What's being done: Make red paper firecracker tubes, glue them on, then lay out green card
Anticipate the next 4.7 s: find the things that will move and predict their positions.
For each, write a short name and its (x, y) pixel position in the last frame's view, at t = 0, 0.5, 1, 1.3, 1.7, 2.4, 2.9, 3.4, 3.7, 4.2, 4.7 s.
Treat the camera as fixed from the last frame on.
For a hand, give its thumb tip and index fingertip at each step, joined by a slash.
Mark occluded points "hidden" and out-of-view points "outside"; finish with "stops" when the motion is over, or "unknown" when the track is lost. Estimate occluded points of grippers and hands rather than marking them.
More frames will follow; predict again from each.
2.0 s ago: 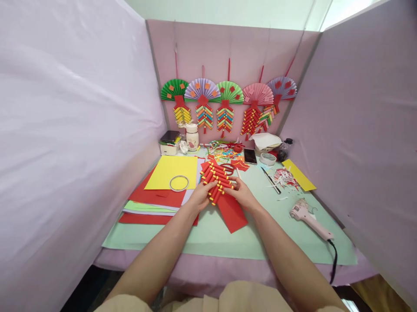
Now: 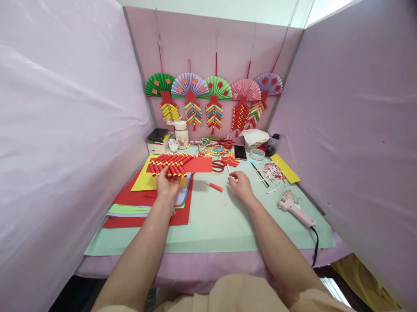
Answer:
red card with paper firecracker tubes: (179, 165) (177, 162) (173, 163) (175, 163) (176, 164) (215, 195) (239, 174) (238, 165) (238, 160) (239, 166) (239, 166)
orange craft knife: (215, 186) (215, 186) (213, 183) (230, 172) stops
left hand: (169, 167)/(167, 168) (169, 167)/(165, 167) (168, 168)/(164, 167) (170, 168)/(165, 168) (171, 168)/(167, 168) (208, 183)/(206, 179) (209, 184)/(207, 181) (209, 186)/(207, 183) (213, 191)/(213, 189) (185, 182)/(188, 180) (179, 192)/(177, 181)
right hand: (231, 178)/(230, 176) (228, 177)/(225, 175) (215, 182)/(217, 184) (231, 175)/(233, 176) (236, 172)/(238, 171) (215, 183)/(213, 183) (241, 165)/(240, 166) unknown

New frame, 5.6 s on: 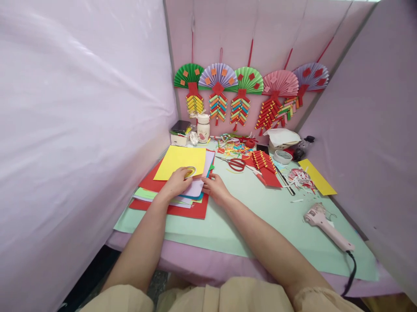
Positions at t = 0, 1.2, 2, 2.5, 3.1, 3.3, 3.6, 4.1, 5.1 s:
right hand: (200, 179)/(206, 174) (189, 179)/(189, 164) (194, 180)/(190, 167) (198, 179)/(196, 173) unknown

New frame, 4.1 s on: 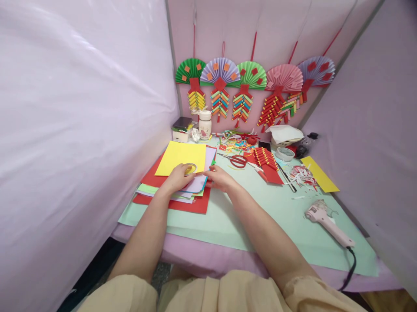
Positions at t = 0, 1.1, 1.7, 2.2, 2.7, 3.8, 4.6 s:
left hand: (195, 173)/(194, 168) (194, 167)/(195, 165) (190, 185)/(192, 170) (187, 176)/(190, 177) (190, 184)/(191, 174) (184, 175)/(186, 177) (181, 181)/(184, 174)
right hand: (199, 173)/(205, 168) (197, 165)/(196, 166) (199, 172)/(198, 168) (202, 170)/(202, 167) (202, 167)/(204, 164) (189, 180)/(187, 184) (192, 180)/(191, 183)

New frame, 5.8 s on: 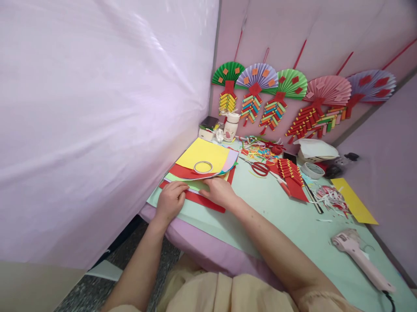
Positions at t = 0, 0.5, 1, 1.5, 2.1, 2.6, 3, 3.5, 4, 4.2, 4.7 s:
left hand: (182, 191)/(190, 189) (183, 190)/(190, 191) (188, 181)/(190, 180) (197, 181)/(194, 181) (198, 190)/(199, 180) (193, 183)/(195, 184) (195, 173)/(196, 174) (198, 189)/(201, 188) (197, 187)/(200, 180) stops
right hand: (201, 190)/(205, 188) (207, 181)/(205, 183) (209, 176)/(206, 181) (210, 175)/(207, 181) (210, 175)/(209, 180) (211, 176)/(208, 180) (210, 177)/(211, 180) (212, 174)/(211, 179) (213, 175)/(212, 179) (213, 174)/(211, 178) (216, 175)/(214, 179)

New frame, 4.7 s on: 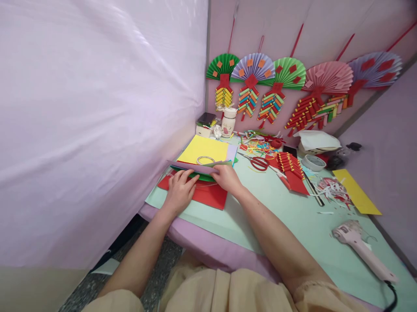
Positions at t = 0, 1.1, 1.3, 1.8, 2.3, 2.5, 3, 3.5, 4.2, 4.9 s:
left hand: (194, 184)/(199, 177) (194, 185)/(198, 180) (194, 185)/(198, 180) (194, 185)/(198, 178) (194, 185)/(198, 181) (194, 185)/(198, 181) (194, 186)/(198, 180) (194, 186)/(198, 179) (193, 185)/(196, 184) (188, 184)/(189, 187)
right hand: (213, 172)/(212, 176) (213, 172)/(211, 175) (212, 172)/(211, 175) (212, 172)/(211, 175) (212, 173)/(211, 175) (212, 173)/(211, 176) (213, 173)/(211, 176) (213, 174)/(211, 176) (206, 180)/(208, 182) (207, 181)/(210, 184)

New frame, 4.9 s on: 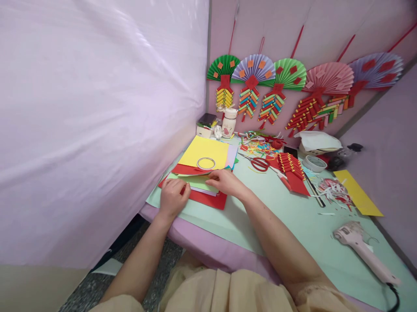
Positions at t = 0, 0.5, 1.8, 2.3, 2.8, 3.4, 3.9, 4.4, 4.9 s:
left hand: (188, 184)/(189, 188) (190, 185)/(192, 187) (192, 186)/(196, 187) (195, 188)/(198, 184) (200, 182)/(202, 172) (201, 185)/(203, 182) (202, 185)/(205, 177) (197, 184)/(197, 191) (199, 186)/(203, 185)
right hand: (207, 181)/(210, 185) (222, 179)/(221, 179) (228, 171)/(225, 176) (227, 170)/(225, 175) (215, 179)/(220, 180) (222, 173)/(227, 180) (218, 174)/(222, 183) (219, 174)/(221, 181) (219, 174)/(220, 180)

